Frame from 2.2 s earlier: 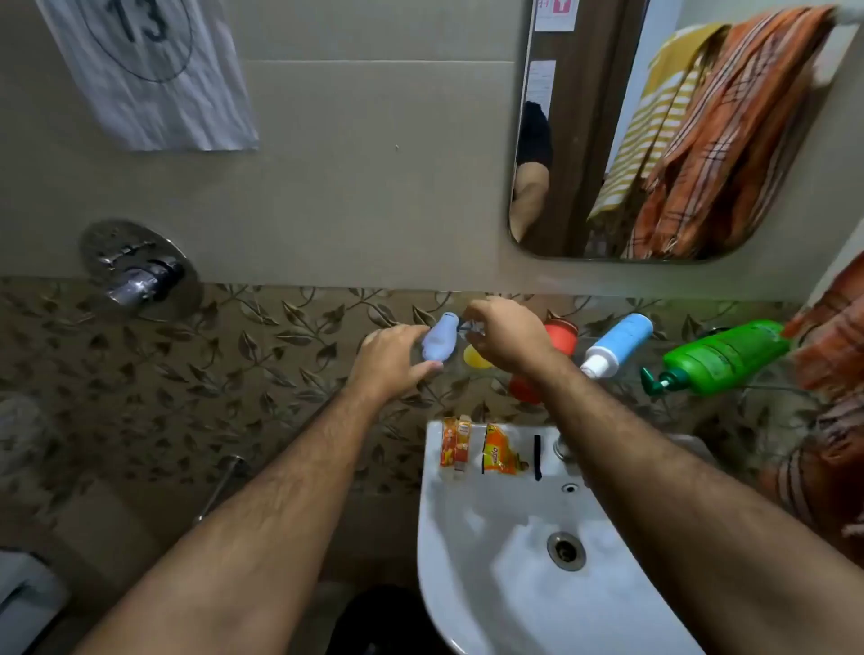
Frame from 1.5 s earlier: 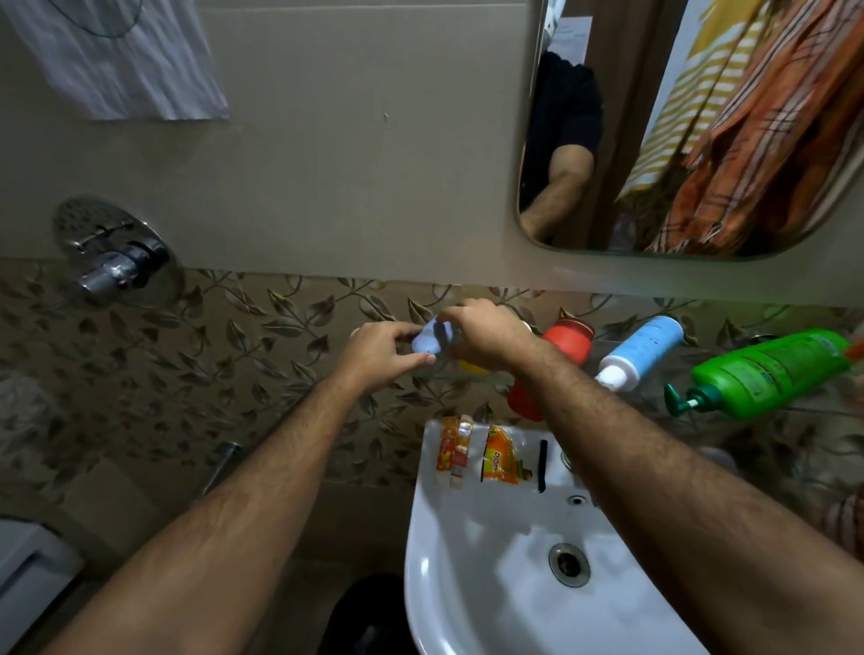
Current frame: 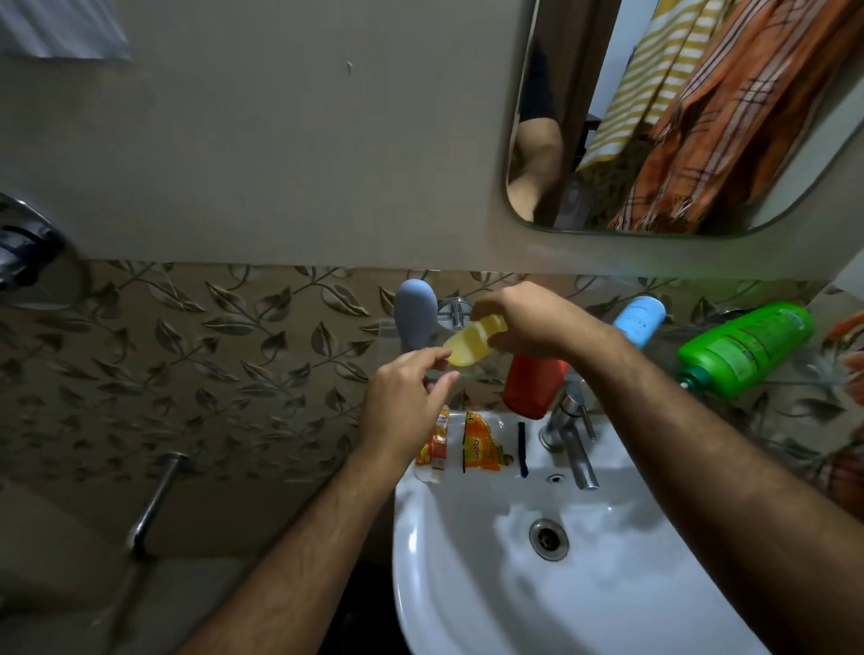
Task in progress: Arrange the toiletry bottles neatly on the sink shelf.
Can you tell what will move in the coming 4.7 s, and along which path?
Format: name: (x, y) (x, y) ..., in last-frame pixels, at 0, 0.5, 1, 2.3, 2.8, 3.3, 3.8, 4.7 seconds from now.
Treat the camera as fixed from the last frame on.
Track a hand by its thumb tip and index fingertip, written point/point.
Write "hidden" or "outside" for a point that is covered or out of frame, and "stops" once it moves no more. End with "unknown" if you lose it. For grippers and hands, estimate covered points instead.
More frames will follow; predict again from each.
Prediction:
small yellow squeeze bottle: (471, 343) (477, 338) (489, 311) stops
red conditioner bottle: (536, 380) (536, 380) (536, 380) (554, 367) (591, 311) (608, 286) (590, 288) (582, 292)
light blue bottle with white pump: (636, 324) (636, 324) (636, 324) (636, 324) (636, 324) (636, 324) (636, 324) (621, 348)
left hand: (455, 374)/(449, 347) (457, 368)/(447, 340) (480, 345)/(461, 314) (513, 418)/(522, 361) (572, 326)/(563, 280) (575, 302)/(569, 267) (564, 322)/(554, 290) (631, 388)/(587, 357)
right hand: (487, 336)/(471, 313) (486, 337)/(473, 320) (495, 311)/(491, 304) (567, 329)/(542, 318) (593, 343)/(559, 305) (599, 307)/(587, 269) (592, 319)/(580, 290) (654, 317)/(625, 304)

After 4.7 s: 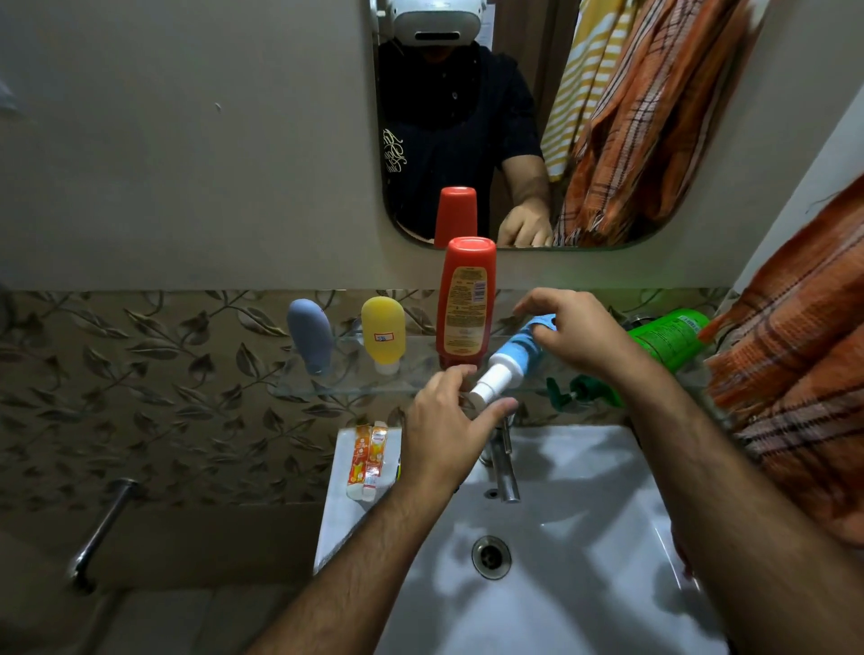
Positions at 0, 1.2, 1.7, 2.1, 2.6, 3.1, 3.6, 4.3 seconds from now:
light blue bottle with white pump: (516, 358) (572, 311) (563, 310) (557, 312) stops
large green pump bottle: (661, 344) (661, 344) (661, 344) (661, 344) (637, 360) (636, 352) (679, 302) (677, 285)
left hand: (511, 396)/(477, 368) (546, 352)/(530, 308) (542, 353)/(526, 310) (536, 355)/(518, 327) (539, 367)/(561, 390) (550, 353)/(588, 370) (652, 339)/(632, 292) (652, 317)/(631, 289)
right hand: (540, 327)/(515, 316) (564, 325)/(557, 294) (562, 335)/(554, 301) (564, 339)/(555, 299) (624, 413)/(601, 341) (630, 394)/(625, 331) (689, 305)/(678, 269) (676, 323)/(670, 291)

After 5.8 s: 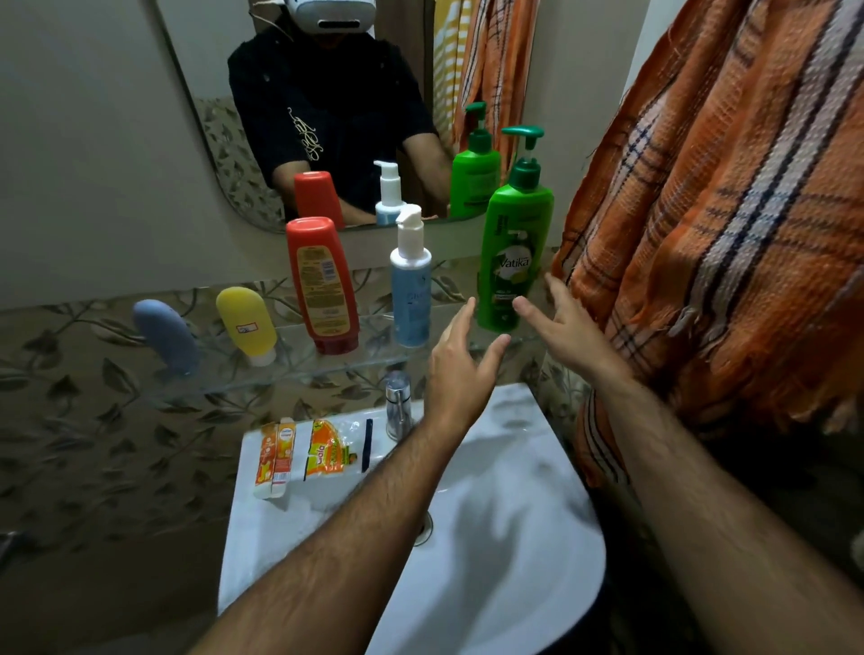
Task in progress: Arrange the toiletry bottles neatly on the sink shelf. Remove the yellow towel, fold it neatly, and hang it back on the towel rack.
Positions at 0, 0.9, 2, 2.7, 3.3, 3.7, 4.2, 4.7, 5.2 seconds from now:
left hand: (504, 334)/(468, 295) (405, 571)/(409, 467) outside/(857, 523) unknown
right hand: (514, 297)/(538, 271) (435, 538)/(502, 477) outside unknown

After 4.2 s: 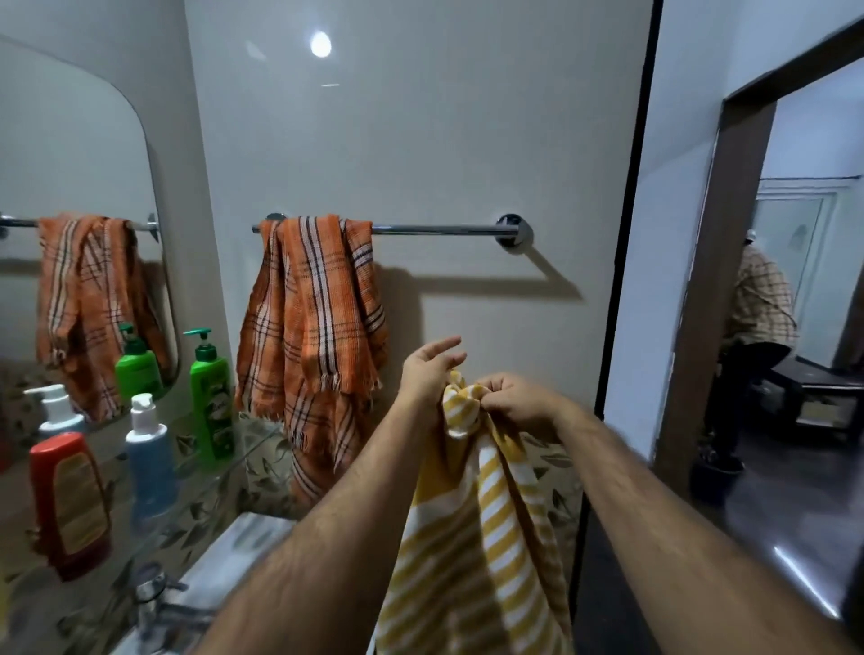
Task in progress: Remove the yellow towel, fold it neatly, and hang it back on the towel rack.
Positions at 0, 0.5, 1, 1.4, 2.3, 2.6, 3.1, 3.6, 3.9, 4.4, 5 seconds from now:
yellow and white striped towel: (475, 527) (474, 514) (434, 492) (419, 502) (360, 531) (343, 542) (335, 547) (361, 563) (374, 543) (332, 590) (363, 639)
left hand: (458, 364)/(461, 347) (422, 378)/(429, 386) (428, 378)/(420, 374) (404, 336)/(418, 351) (311, 409)/(311, 404) (289, 424)/(285, 431) (264, 454)/(255, 474) (313, 432)/(309, 446) (332, 460)/(292, 457) (244, 601)/(259, 593) outside
right hand: (476, 413)/(469, 415) (460, 369)/(452, 373) (444, 330)/(440, 335) (458, 370)/(443, 358) (381, 392)/(390, 424) (362, 463)/(345, 434) (334, 420)/(356, 425) (314, 425)/(317, 422) (307, 419)/(323, 423) (290, 422)/(280, 409) (357, 459)/(353, 471)

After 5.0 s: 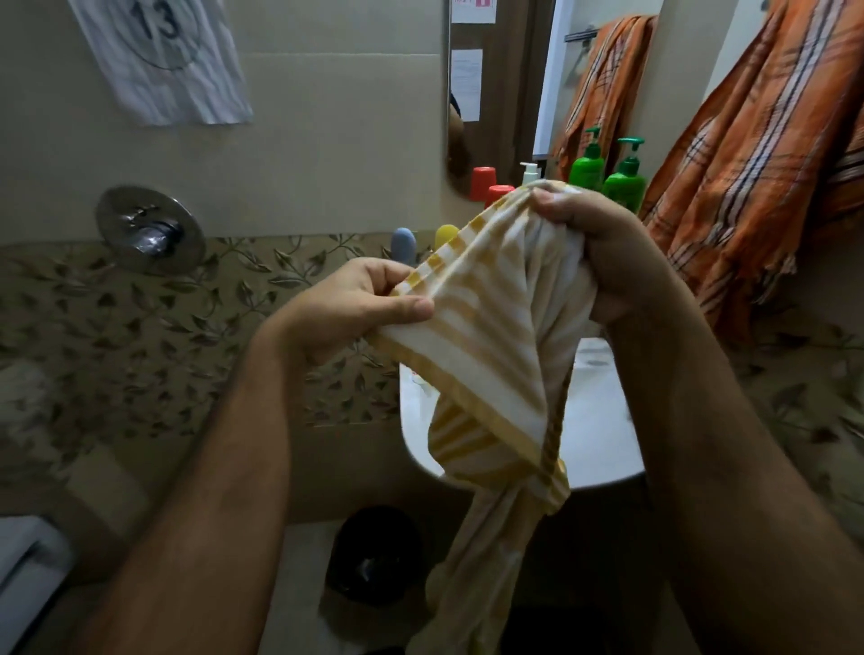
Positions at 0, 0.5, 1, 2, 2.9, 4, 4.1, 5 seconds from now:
yellow and white striped towel: (497, 365) (383, 392) (313, 450) (345, 500) (466, 462) (447, 455) (442, 454) (395, 485)
left hand: (441, 318)/(443, 311) (264, 218)/(280, 233) (203, 212)/(207, 230) (176, 353)/(182, 377) (423, 375)/(428, 354) (392, 333)/(388, 346) (386, 332)/(384, 348) (228, 404)/(247, 417)
right hand: (525, 203)/(514, 209) (379, 273)/(365, 286) (262, 446)/(243, 463) (423, 351)/(442, 346) (431, 346)/(425, 370) (452, 349)/(450, 367) (451, 342)/(458, 368) (416, 346)/(415, 358)

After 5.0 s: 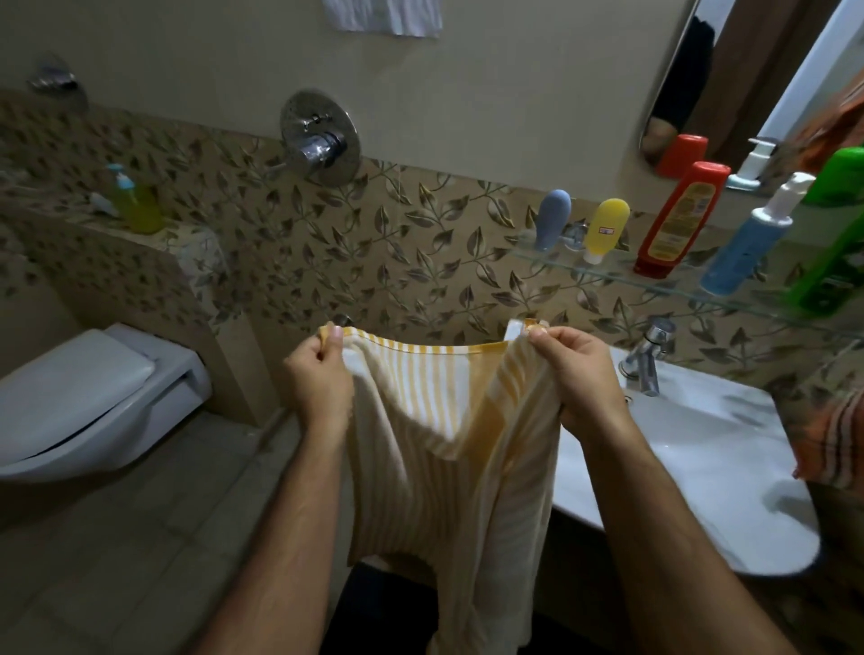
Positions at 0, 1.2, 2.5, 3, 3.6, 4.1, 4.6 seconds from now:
yellow and white striped towel: (459, 466) (484, 491) (482, 487) (488, 495) (493, 499) (482, 500) (494, 484)
left hand: (332, 324)/(345, 341) (439, 349)/(445, 345) (459, 359)/(463, 356) (453, 354)/(457, 354) (457, 370)/(453, 349) (495, 381)/(500, 382) (458, 345)/(462, 346)
right hand: (531, 330)/(526, 344) (520, 403)/(538, 417) (515, 392)/(533, 417) (532, 411)/(582, 425) (518, 368)/(520, 382) (502, 373)/(515, 393) (562, 410)/(590, 431)

